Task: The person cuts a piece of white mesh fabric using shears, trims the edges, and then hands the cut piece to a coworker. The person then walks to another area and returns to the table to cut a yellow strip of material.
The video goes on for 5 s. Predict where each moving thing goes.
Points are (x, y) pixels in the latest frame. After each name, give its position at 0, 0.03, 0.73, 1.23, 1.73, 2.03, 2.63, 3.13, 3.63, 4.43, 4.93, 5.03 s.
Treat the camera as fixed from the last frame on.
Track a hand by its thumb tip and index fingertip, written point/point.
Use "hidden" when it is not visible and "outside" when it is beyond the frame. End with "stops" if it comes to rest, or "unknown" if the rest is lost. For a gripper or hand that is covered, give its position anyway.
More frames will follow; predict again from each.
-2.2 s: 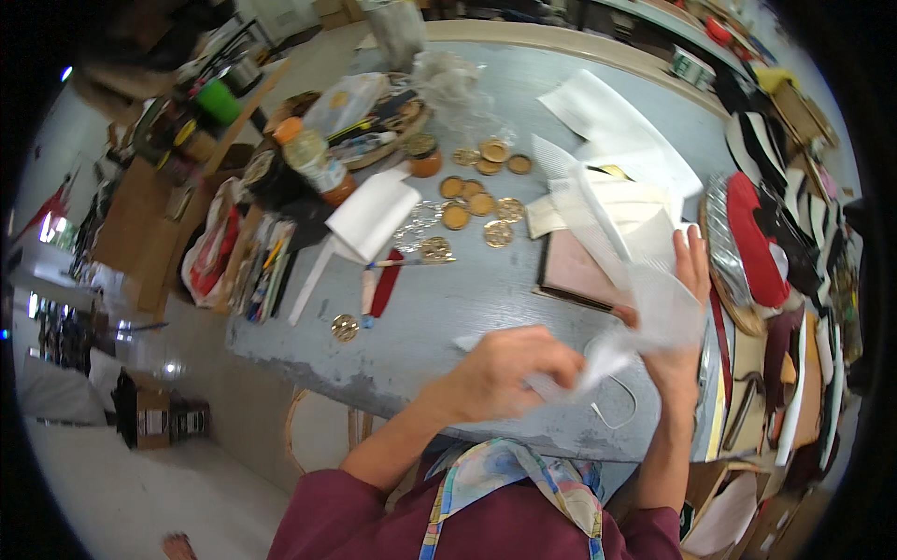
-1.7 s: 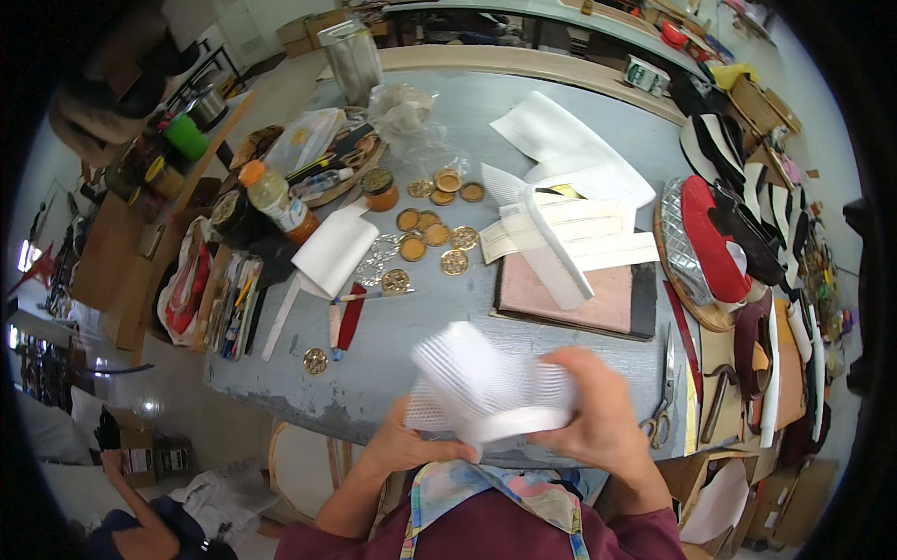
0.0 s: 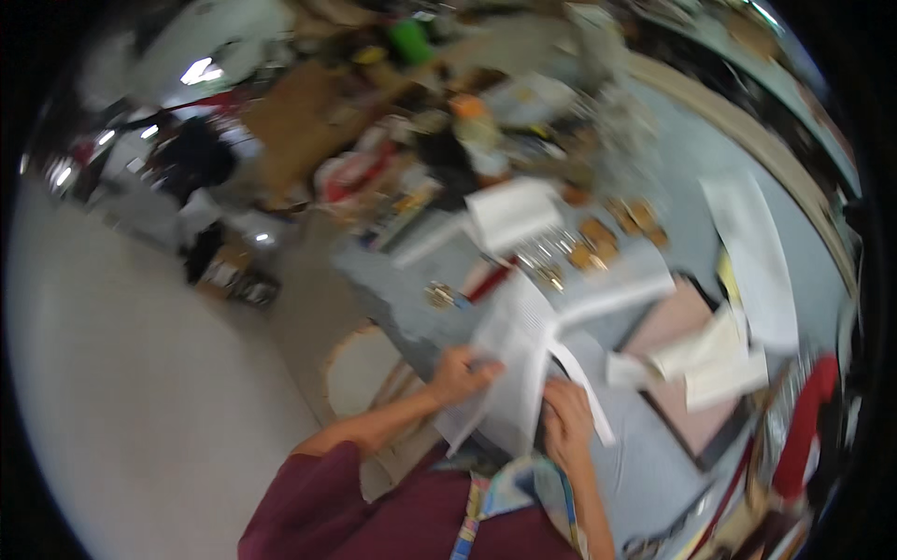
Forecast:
white mesh shoe upper: (516, 343) (516, 339) (518, 331) (521, 347) (522, 345) (519, 344) (511, 347) (500, 317) (525, 282) (224, 239) (209, 217) (205, 205)
white mesh shoe upper: (582, 308) (584, 304) (541, 385) (551, 386) (548, 390) (547, 378) (537, 364) (513, 363) (538, 264) (229, 211) (215, 197) (212, 185)
long wooden ruler: hidden hidden (373, 439) (373, 439) (374, 447) (382, 453) (354, 451) (347, 452) (341, 453) hidden hidden hidden
left hand: (502, 373)/(499, 362) (502, 371)/(499, 357) (502, 350)/(498, 329) (418, 431)/(417, 423) (404, 454)/(401, 444) (407, 457)/(404, 451) (335, 483)/(341, 474) (367, 389)/(371, 373) (409, 396)/(411, 387) (273, 303)/(288, 307) (199, 218)/(215, 221) (198, 208)/(212, 211)
right hand: (540, 407)/(541, 387) (543, 406)/(544, 389) (552, 400)/(559, 399) (570, 389)/(576, 389) (563, 398)/(569, 393) (556, 385)/(564, 380) (540, 321)/(534, 323) (532, 307)/(527, 311) (504, 364)/(513, 335) (229, 247)/(231, 240) (214, 216)/(222, 218) (209, 203)/(217, 204)

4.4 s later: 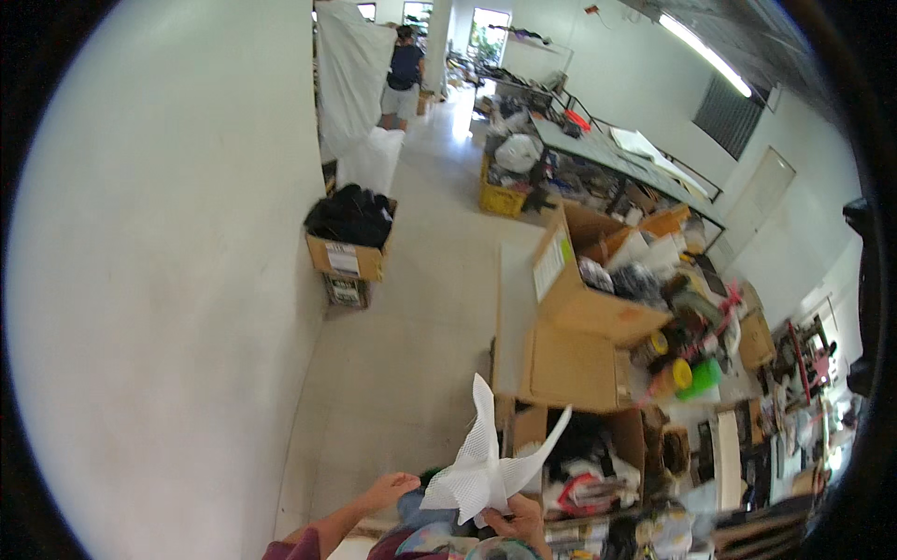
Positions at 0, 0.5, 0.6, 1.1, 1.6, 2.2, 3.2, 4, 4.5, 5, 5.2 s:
white mesh shoe upper: (474, 469) (452, 342) (458, 310) (444, 185) (482, 135) (544, 154) (705, 219) (766, 267) (801, 323) (818, 360) (825, 386)
white mesh shoe upper: (516, 473) (483, 342) (489, 309) (456, 191) (517, 141) (579, 180) (676, 297) (767, 305) (800, 341) (818, 374) (827, 391)
left hand: (415, 485)/(416, 483) (451, 351)/(454, 360) (457, 321)/(458, 330) (439, 194)/(439, 193) (474, 133)/(475, 135) (540, 147)/(542, 150) (703, 218)/(703, 221) (768, 268)/(767, 273) (800, 320)/(799, 323) (818, 359)/(818, 362) (823, 383)/(823, 386)
right hand: (483, 515)/(486, 497) (466, 372)/(464, 369) (472, 335)/(471, 334) (454, 190)/(454, 195) (518, 141)/(518, 144) (578, 178)/(579, 184) (672, 289)/(669, 295) (767, 303)/(765, 306) (801, 340)/(799, 342) (820, 375)/(818, 376) (826, 389)/(825, 389)

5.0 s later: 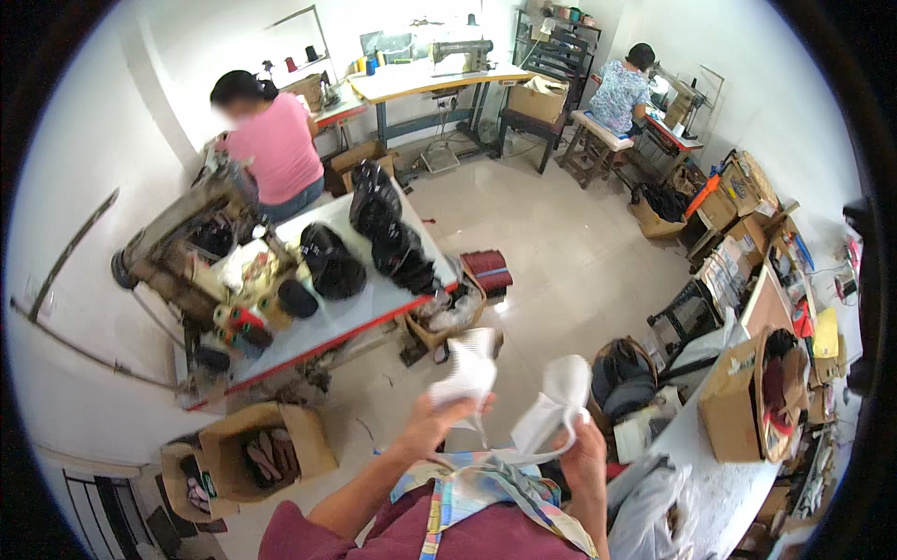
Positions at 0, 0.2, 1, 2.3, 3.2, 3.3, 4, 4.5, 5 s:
white mesh shoe upper: (467, 375) (569, 265) (545, 114) hidden hidden hidden hidden hidden hidden
white mesh shoe upper: (555, 403) (623, 285) (542, 108) hidden hidden hidden hidden hidden hidden
left hand: (471, 405)/(480, 388) (566, 291)/(570, 282) (534, 116)/(522, 116) (508, 115)/(504, 123) (601, 262)/(588, 269) (602, 320)/(590, 330) outside unknown
right hand: (581, 416)/(570, 413) (630, 313)/(619, 310) (547, 111)/(542, 113) (491, 110)/(486, 114) (597, 256)/(606, 273) (601, 311)/(611, 331) outside unknown

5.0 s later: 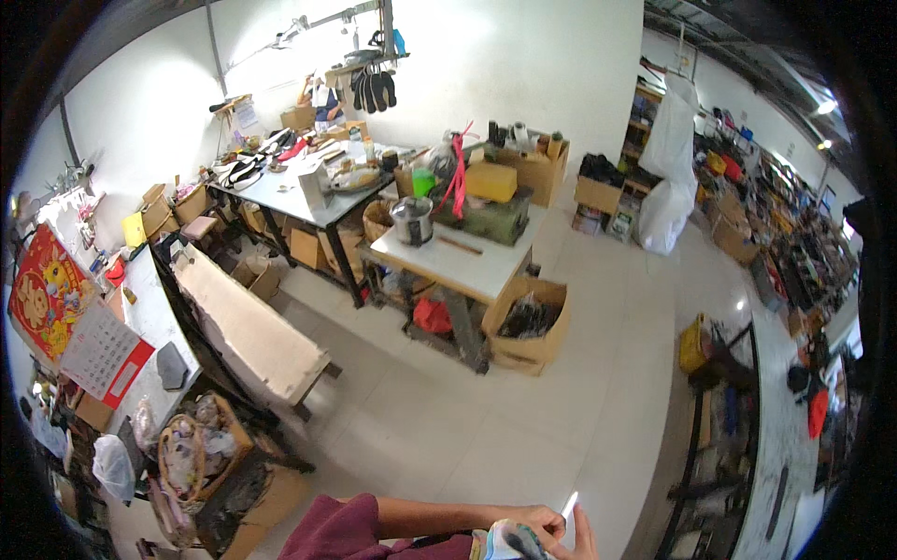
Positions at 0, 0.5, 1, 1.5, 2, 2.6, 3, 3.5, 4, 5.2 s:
left hand: (556, 552)/(547, 543) (645, 309)/(643, 313) (649, 205)/(647, 208) (626, 172)/(621, 176) (578, 137)/(574, 140) (519, 127)/(514, 128) (482, 135)/(479, 139) (437, 127)/(434, 131) (400, 140)/(397, 143) (392, 140)/(391, 140)
right hand: (542, 557)/(537, 533) (655, 318)/(643, 290) (654, 208)/(649, 188) (631, 175)/(623, 168) (584, 139)/(576, 135) (519, 121)/(513, 121) (484, 147)/(481, 150) (444, 141)/(441, 146) (369, 137)/(365, 142) (368, 153)/(363, 155)

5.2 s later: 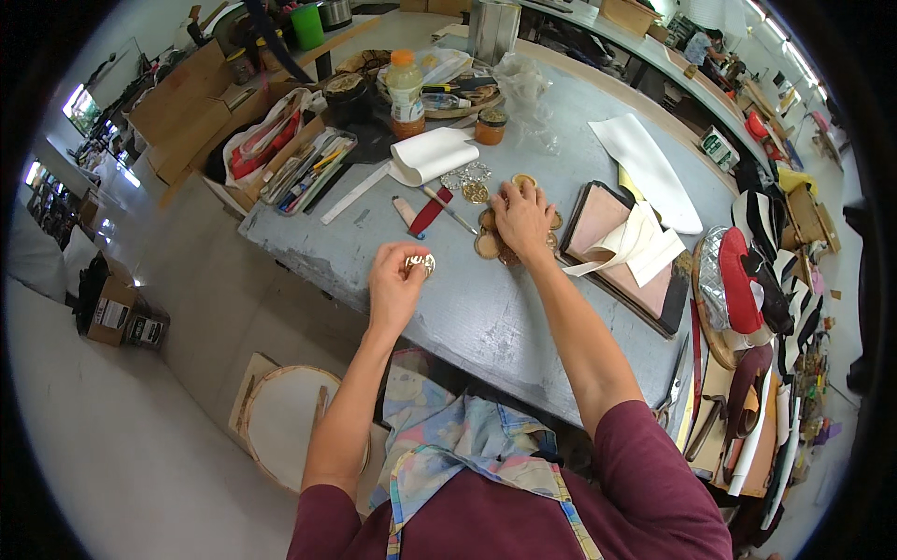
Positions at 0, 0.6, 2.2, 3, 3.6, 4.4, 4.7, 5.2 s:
bunch of gold discs: (507, 227) (500, 240) (534, 208) (314, 398) (269, 400) hidden hidden hidden
bunch of silver ornaments: (469, 178) (478, 200) (372, 229) (289, 413) (276, 429) hidden hidden hidden
gold disc with tan centre: (488, 245) (488, 245) (488, 245) (488, 245) (488, 245) (479, 284) (488, 220) (463, 192)
pair of gold medallions: hidden hidden hidden (503, 232) (503, 232) (509, 222) (497, 204) (492, 204)
left hand: (424, 265)/(424, 250) (486, 196)/(482, 173) (378, 197)/(376, 205) (290, 406)/(286, 411) (267, 421)/(262, 416) (472, 280)/(478, 272) (487, 223)/(488, 213) (470, 190)/(469, 187)
right hand: (496, 200)/(507, 182) (505, 189)/(512, 176) (545, 180)/(546, 173) (297, 393)/(301, 386) (289, 418)/(278, 402) (539, 251)/(548, 247) (499, 217)/(511, 206) (498, 210)/(507, 211)

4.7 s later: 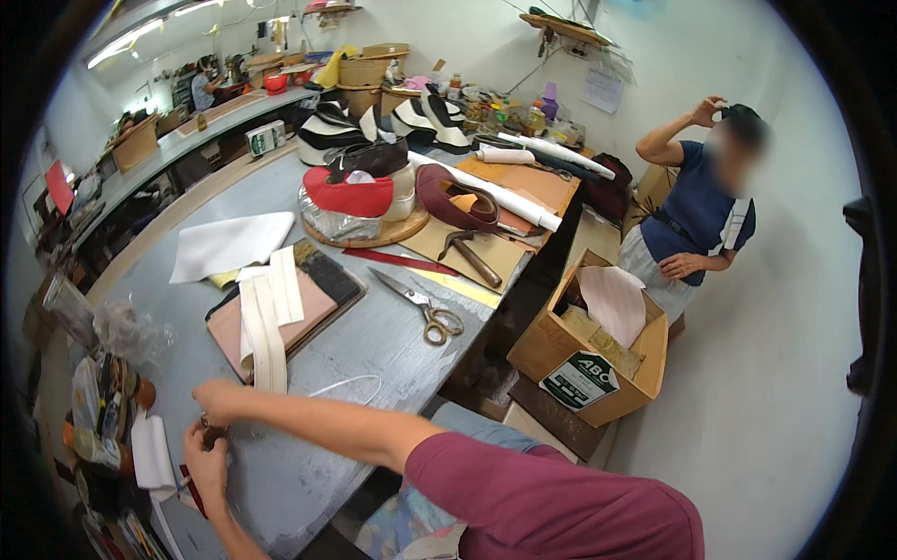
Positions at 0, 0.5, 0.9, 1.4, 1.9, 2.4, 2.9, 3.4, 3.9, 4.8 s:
gold disc with tan centre: (213, 437) (186, 447) hidden hidden hidden hidden hidden hidden hidden hidden
left hand: (215, 440)/(208, 433) (184, 442)/(184, 438) (208, 479)/(214, 464) outside (335, 552)/(335, 556) (346, 532)/(342, 537) (349, 518)/(343, 522) (350, 553)/(335, 553) (356, 558)/(339, 556) (413, 470)/(412, 460)
right hand: (215, 423)/(209, 406) (208, 423)/(211, 415) (232, 481)/(231, 468) (283, 536)/(279, 534) (352, 514)/(346, 509) (385, 438)/(374, 431) (564, 251)/(566, 231) (770, 235)/(741, 161) (729, 214)/(705, 157) (623, 177)/(591, 150)

